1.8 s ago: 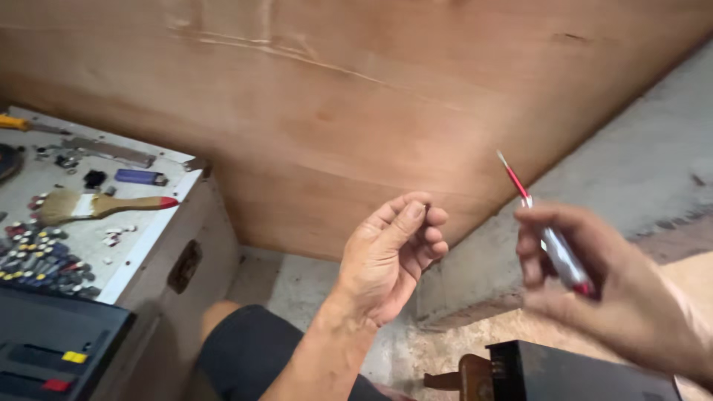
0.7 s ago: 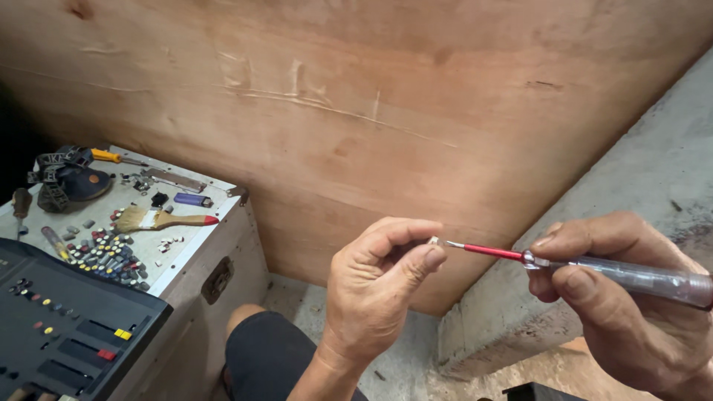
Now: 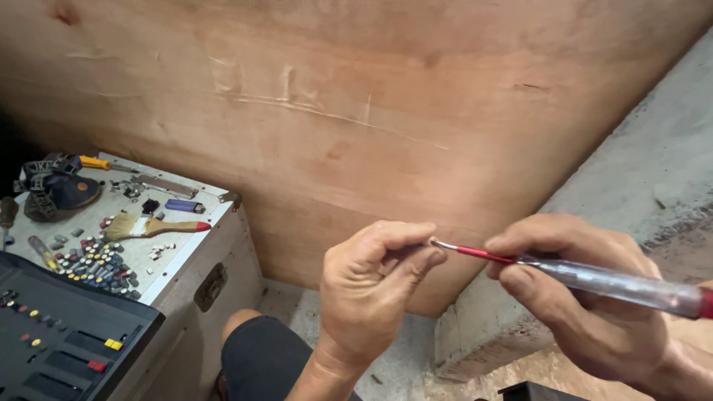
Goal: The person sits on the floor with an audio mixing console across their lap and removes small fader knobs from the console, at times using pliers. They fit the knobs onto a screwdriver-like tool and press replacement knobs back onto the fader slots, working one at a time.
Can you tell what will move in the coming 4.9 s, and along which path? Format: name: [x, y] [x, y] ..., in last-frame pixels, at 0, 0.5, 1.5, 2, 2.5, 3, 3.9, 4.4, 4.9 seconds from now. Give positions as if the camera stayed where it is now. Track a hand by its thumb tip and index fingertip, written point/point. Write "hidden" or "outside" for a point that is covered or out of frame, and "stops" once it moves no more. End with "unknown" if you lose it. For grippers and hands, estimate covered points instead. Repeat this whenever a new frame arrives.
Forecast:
clear and red tester screwdriver: [579, 276] [592, 245] [597, 272] [585, 271] [574, 262] [567, 281] [534, 302] [532, 305] [529, 305]
small white fader knob piece: [431, 241] [428, 232] [437, 247] [432, 247] [429, 251] [427, 255] [396, 252] [405, 255] [404, 258]
left hand: [433, 254]/[429, 232] [428, 247]/[425, 222] [433, 259]/[431, 241] [428, 257]/[424, 241] [429, 260]/[428, 244] [425, 260]/[431, 247] [386, 257]/[397, 240] [396, 263]/[404, 244] [396, 265]/[401, 248]
right hand: [518, 272]/[508, 248] [512, 248]/[517, 228] [497, 266]/[505, 253] [492, 267]/[499, 256] [485, 265]/[490, 255] [481, 274]/[482, 261] [468, 291]/[463, 271] [464, 298]/[460, 276] [462, 300]/[455, 277]

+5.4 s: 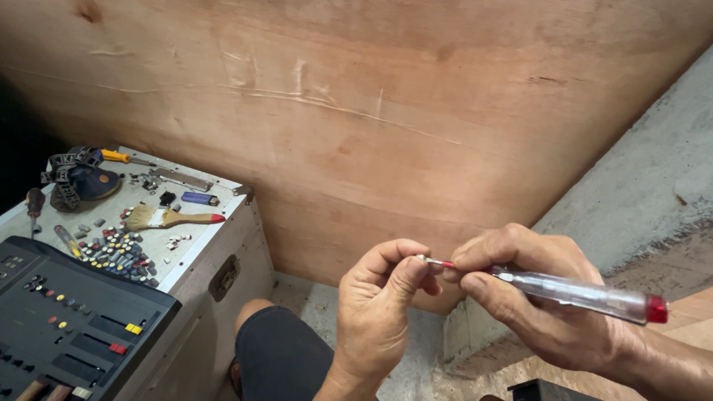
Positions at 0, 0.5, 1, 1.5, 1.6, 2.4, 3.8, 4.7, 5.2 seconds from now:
clear and red tester screwdriver: [548, 287] [564, 305] [573, 288] [570, 286] [570, 284] [444, 247] [320, 265] [302, 298] [240, 374]
small white fader knob piece: [421, 258] [399, 250] [422, 265] [427, 269] [428, 269] [353, 260] [227, 291] [217, 319] outside
left hand: [418, 264]/[425, 255] [388, 252]/[402, 245] [409, 267]/[420, 255] [415, 275]/[423, 258] [416, 275]/[424, 259] [345, 268]/[352, 257] [217, 297]/[229, 286] [201, 327]/[218, 322] outside
right hand: [470, 282]/[465, 267] [474, 287]/[479, 266] [481, 285]/[480, 271] [475, 282]/[477, 267] [474, 282]/[476, 268] [382, 264]/[380, 254] [272, 282]/[268, 275] [241, 326]/[240, 314] outside

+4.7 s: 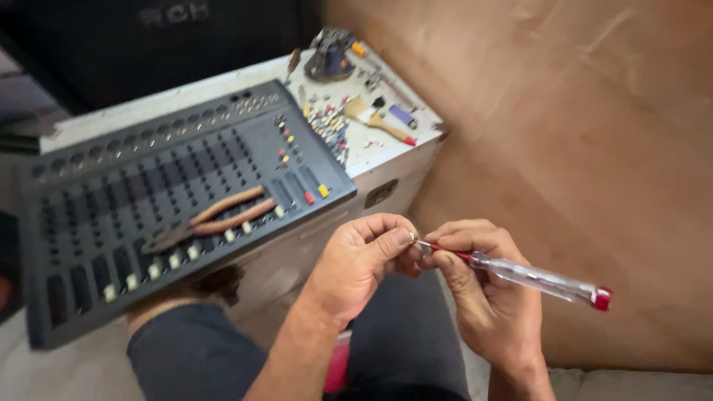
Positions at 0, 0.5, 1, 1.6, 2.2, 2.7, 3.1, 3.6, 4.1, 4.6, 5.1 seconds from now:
clear and red tester screwdriver: [517, 273] [399, 290] [387, 292] [385, 303] [386, 305] [378, 311] [379, 307] [379, 293] [393, 286] [336, 265] [358, 267]
small white fader knob piece: [413, 236] [334, 282] [338, 277] [339, 275] [340, 278] [335, 279] [333, 274] [336, 269] [274, 248] [240, 271] [222, 278]
left hand: [400, 234]/[411, 238] [325, 276]/[336, 286] [326, 275]/[340, 278] [325, 271]/[342, 277] [326, 274]/[342, 281] [321, 274]/[333, 281] [323, 271]/[333, 279] [323, 269]/[338, 266] [263, 257]/[275, 251] [231, 279]/[241, 272] [215, 282]/[222, 275]
right hand: [441, 257]/[448, 247] [353, 290]/[352, 282] [343, 289]/[345, 279] [340, 290]/[347, 284] [336, 291]/[345, 284] [337, 296]/[351, 287] [342, 298]/[355, 288] [358, 290]/[360, 285] [368, 270]/[364, 270] [307, 259]/[307, 259] [333, 257]/[332, 259]

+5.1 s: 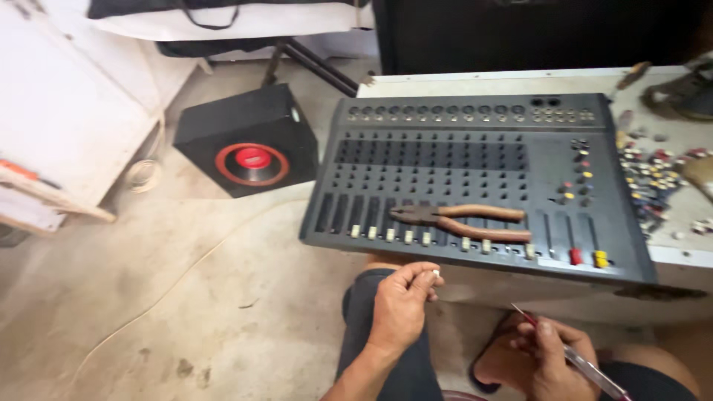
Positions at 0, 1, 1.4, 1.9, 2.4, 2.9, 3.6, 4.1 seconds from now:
clear and red tester screwdriver: [574, 356] [636, 372] outside outside outside [648, 376] [426, 261] [450, 177]
small white fader knob piece: [436, 273] [512, 258] hidden hidden hidden hidden hidden hidden
left hand: [429, 272]/[436, 269] [503, 259]/[502, 254] [682, 267]/[675, 266] [661, 235]/[656, 235] [601, 248]/[599, 243] [417, 270]/[414, 268] [347, 236]/[346, 225] [351, 235]/[352, 227]
right hand: [547, 324]/[543, 324] [594, 327]/[595, 319] [707, 362]/[700, 343] [670, 348]/[669, 343] [677, 348]/[681, 351] [630, 332]/[637, 342] [457, 239]/[462, 236] [481, 190]/[487, 177]

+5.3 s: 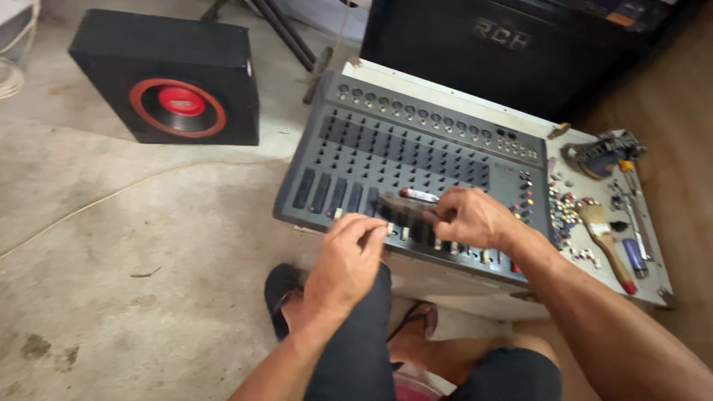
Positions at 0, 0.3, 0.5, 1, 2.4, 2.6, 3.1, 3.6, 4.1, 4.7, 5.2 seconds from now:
pliers with brown handles: [429, 215] [435, 200] [430, 196] [407, 185] [345, 182] [338, 182] [357, 165] [417, 206] [419, 220] [416, 213] [423, 221]
small white fader knob piece: hidden hidden hidden hidden hidden hidden [308, 194] [361, 198] hidden hidden hidden
left hand: [382, 229]/[380, 224] [420, 185]/[440, 202] [411, 179]/[431, 191] [393, 185]/[410, 181] [343, 190]/[355, 184] [334, 190]/[348, 180] [352, 172]/[366, 171] [352, 200]/[359, 193] [351, 198]/[355, 196] [403, 230]/[404, 226] [433, 266]/[436, 259]
right hand: [431, 223]/[442, 222] [454, 225]/[464, 210] [466, 241]/[463, 204] [455, 193]/[439, 175] [368, 190]/[359, 171] [365, 188]/[358, 167] [389, 163]/[374, 163] [462, 231]/[442, 214] [453, 242]/[436, 224] [453, 242]/[433, 220] [466, 255]/[468, 242]

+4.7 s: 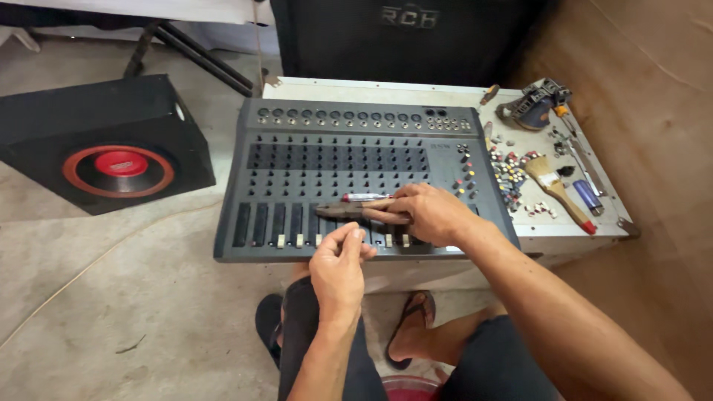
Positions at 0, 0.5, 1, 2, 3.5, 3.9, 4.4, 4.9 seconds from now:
small white fader knob piece: hidden hidden [426, 283] [428, 290] hidden [508, 232] [502, 232] hidden
left hand: [355, 232]/[357, 228] [396, 259]/[399, 251] [422, 276]/[427, 270] [414, 297]/[426, 283] [513, 242]/[514, 233] [508, 238]/[509, 229] [502, 237]/[503, 229] [492, 240]/[492, 232]
right hand: [412, 229]/[387, 213] [423, 240]/[421, 227] [433, 297]/[435, 285] [432, 298]/[436, 292] [529, 220]/[528, 209] [515, 207]/[509, 200] [520, 201]/[519, 196] [519, 196]/[517, 193]

